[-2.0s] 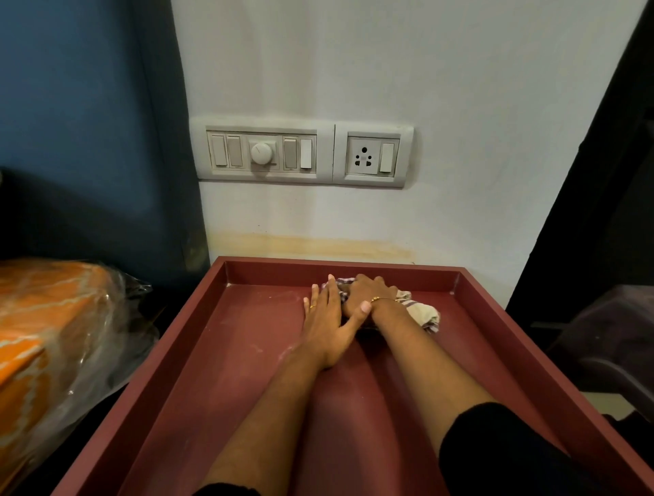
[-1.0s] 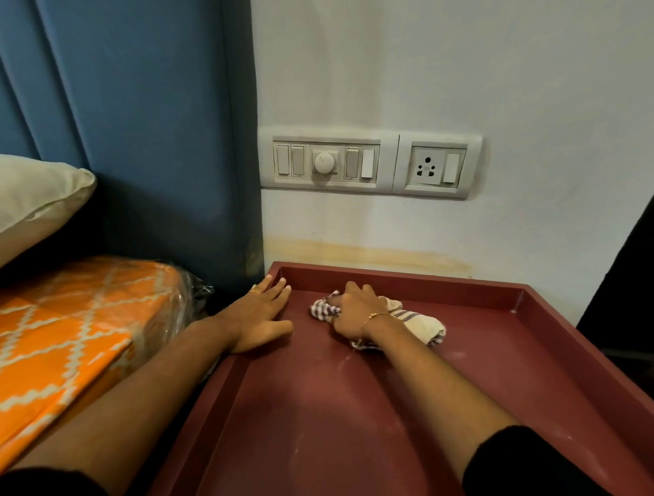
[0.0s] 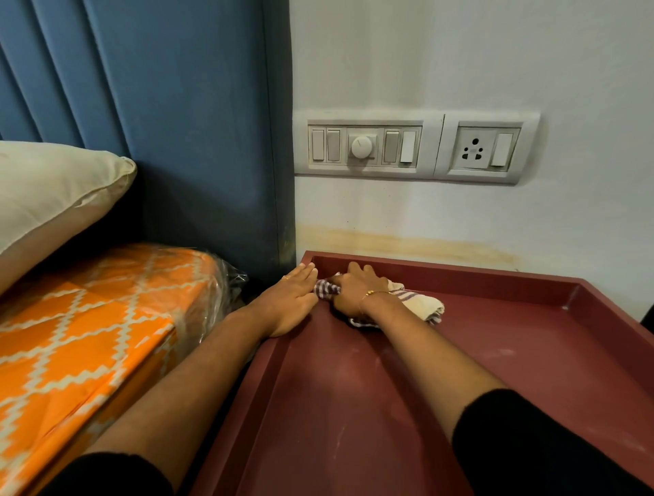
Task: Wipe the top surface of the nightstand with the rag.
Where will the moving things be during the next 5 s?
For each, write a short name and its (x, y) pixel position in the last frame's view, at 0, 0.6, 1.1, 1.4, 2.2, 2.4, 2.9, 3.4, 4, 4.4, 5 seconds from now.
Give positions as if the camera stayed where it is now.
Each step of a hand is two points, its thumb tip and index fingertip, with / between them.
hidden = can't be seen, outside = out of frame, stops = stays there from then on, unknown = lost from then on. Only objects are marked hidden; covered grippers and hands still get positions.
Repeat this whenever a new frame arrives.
checkered cloth rag: (394, 299) (384, 301) (396, 318) (412, 324) (598, 383) (643, 404) (644, 407) outside outside (631, 429) (639, 441)
left hand: (314, 291)/(317, 264) (313, 289)/(317, 263) (314, 294)/(317, 265) (319, 300)/(318, 265) (482, 385)/(454, 318) (518, 390)/(493, 333) (553, 407)/(512, 336) (554, 411)/(507, 331) (528, 392)/(501, 331) (528, 391)/(500, 331) (491, 358)/(467, 318)
right hand: (331, 296)/(329, 278) (316, 305)/(315, 284) (334, 318)/(328, 298) (346, 320)/(343, 300) (513, 358)/(498, 332) (564, 358)/(551, 345) (558, 367)/(556, 358) (571, 359)/(570, 341) (559, 390)/(539, 360) (525, 385)/(513, 361) (526, 394)/(505, 362)

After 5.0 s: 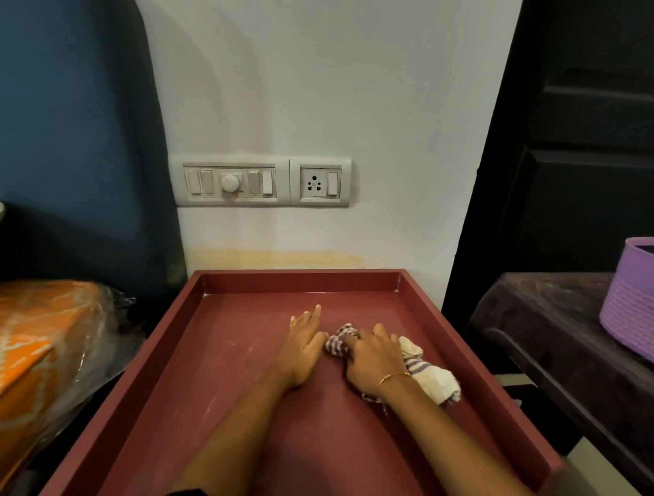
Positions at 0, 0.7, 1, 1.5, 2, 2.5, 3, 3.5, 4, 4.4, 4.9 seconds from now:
checkered cloth rag: (410, 363) (341, 358) (337, 355) (316, 349) (273, 350) (261, 368) (272, 384) (282, 388) (275, 406) (278, 422) (257, 439)
left hand: (323, 328)/(316, 305) (200, 349)/(193, 316) (202, 347)/(193, 312) (189, 333)/(191, 310) (185, 328)/(188, 306) (185, 328)/(187, 307) (186, 329)/(187, 309) (182, 333)/(182, 322) (156, 392)/(145, 355) (154, 396)/(145, 362) (159, 395)/(149, 359)
right hand: (349, 349)/(342, 332) (282, 350)/(282, 334) (279, 342)/(279, 325) (251, 343)/(250, 326) (204, 355)/(203, 335) (189, 383)/(176, 363) (195, 400)/(170, 389) (203, 396)/(184, 380) (190, 416)/(175, 387) (195, 431)/(169, 403) (158, 473)/(130, 448)

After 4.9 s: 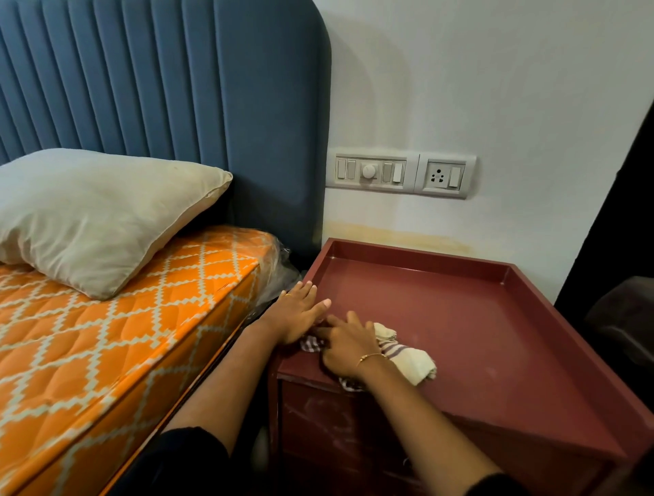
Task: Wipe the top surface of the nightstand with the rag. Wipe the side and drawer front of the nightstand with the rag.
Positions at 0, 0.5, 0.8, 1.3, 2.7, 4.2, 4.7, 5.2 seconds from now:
checkered cloth rag: (384, 348) (378, 356) (393, 354) (374, 363) (500, 397) (552, 492) outside outside
left hand: (326, 302)/(315, 283) (325, 301)/(314, 283) (326, 299)/(316, 282) (326, 298)/(315, 283) (428, 321)/(422, 308) (483, 362)/(473, 339) (618, 433)/(601, 383) (612, 426)/(589, 374)
right hand: (324, 346)/(304, 331) (313, 354)/(293, 345) (322, 346)/(305, 334) (304, 360)/(283, 347) (424, 359)/(424, 336) (552, 403)/(556, 401) outside (615, 487)/(610, 465)

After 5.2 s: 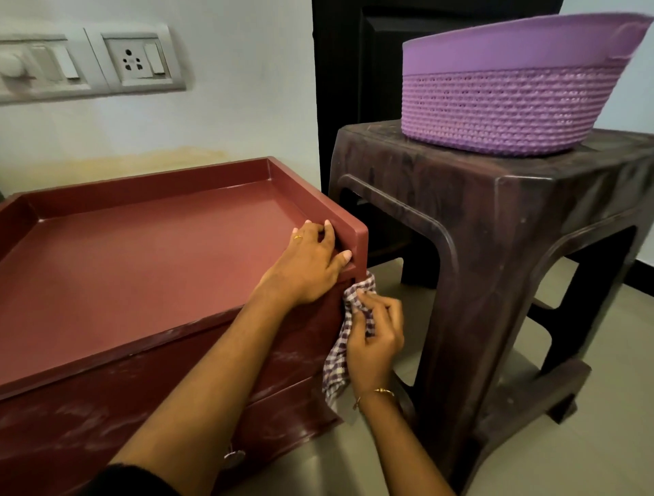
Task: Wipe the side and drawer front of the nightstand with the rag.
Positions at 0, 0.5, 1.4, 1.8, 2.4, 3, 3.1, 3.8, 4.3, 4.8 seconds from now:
checkered cloth rag: (342, 343) (347, 366) (331, 327) (298, 352) (308, 345) (267, 367) (217, 395) (261, 394) (238, 411) (103, 468)
left hand: (346, 252)/(326, 220) (348, 252)/(328, 221) (272, 260)/(274, 244) (238, 280)/(244, 277) (211, 284)/(218, 279) (205, 286)/(213, 269) (201, 309)/(202, 268) (246, 316)/(243, 322) (230, 320)/(224, 336) (100, 360)/(86, 378)
right hand: (359, 299)/(355, 285) (361, 320)/(359, 309) (361, 268)/(372, 260) (321, 285)/(327, 275) (332, 280)/(340, 270) (275, 297)/(283, 287) (228, 311)/(235, 305) (303, 288)/(298, 273) (274, 303)/(285, 281) (276, 303)/(288, 284)

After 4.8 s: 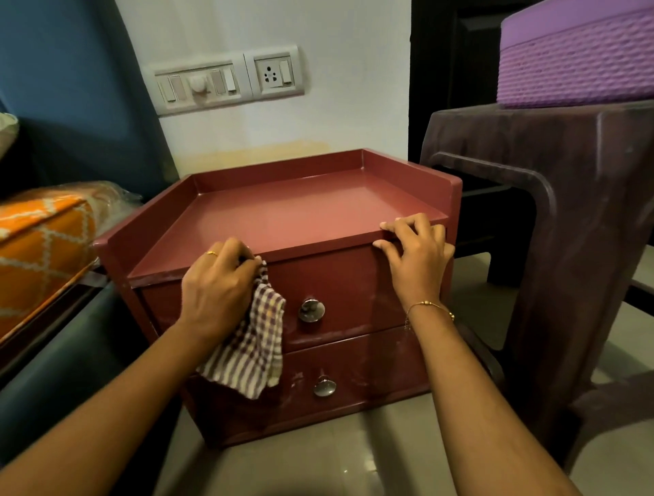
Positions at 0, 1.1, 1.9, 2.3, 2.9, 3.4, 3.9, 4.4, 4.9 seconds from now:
checkered cloth rag: (252, 332) (254, 331) (189, 346) (159, 345) (157, 340) (158, 336) (173, 379) (180, 405) (183, 361)
left hand: (256, 256)/(245, 270) (259, 268)/(254, 267) (186, 276)/(175, 282) (138, 283)/(127, 287) (118, 276)/(111, 279) (123, 284)/(114, 288) (146, 321)/(139, 327) (160, 350)/(151, 354) (164, 319)/(157, 326)
right hand: (375, 243)/(385, 228) (376, 241)/(385, 226) (377, 242)/(387, 225) (300, 276)/(301, 270) (294, 308)/(307, 297) (292, 305)/(309, 302) stops

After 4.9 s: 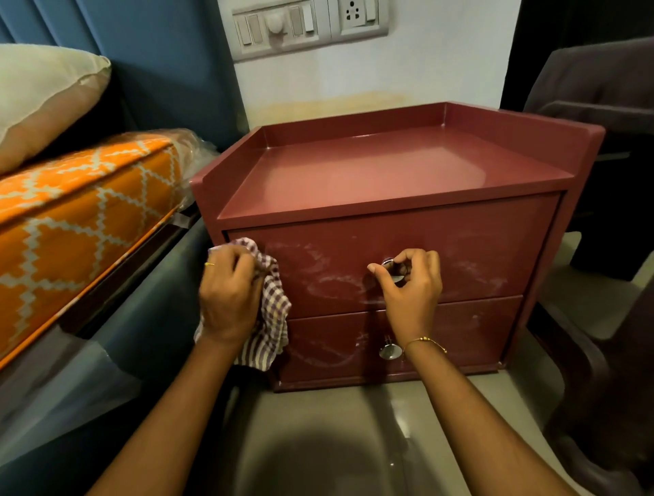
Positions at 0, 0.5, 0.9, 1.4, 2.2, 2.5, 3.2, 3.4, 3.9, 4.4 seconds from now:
checkered cloth rag: (264, 307) (278, 307) (284, 297) (291, 317) (313, 270) (315, 278) (306, 281) (314, 315) (328, 326) (372, 317)
left hand: (247, 265)/(242, 270) (258, 267)/(261, 271) (266, 253)/(269, 261) (273, 274)/(276, 282) (262, 233)/(281, 202) (268, 232)/(286, 203) (274, 238)/(290, 202) (266, 237)/(290, 202) (269, 240)/(290, 203) (283, 238)/(292, 203)
right hand: (372, 264)/(391, 264) (373, 262)/(392, 263) (372, 262)/(389, 259) (375, 260)/(390, 257) (329, 256)/(321, 229) (295, 267)/(290, 243) (318, 278)/(318, 248) (318, 304)/(312, 289) (343, 316)/(337, 295) (401, 307)/(405, 286)

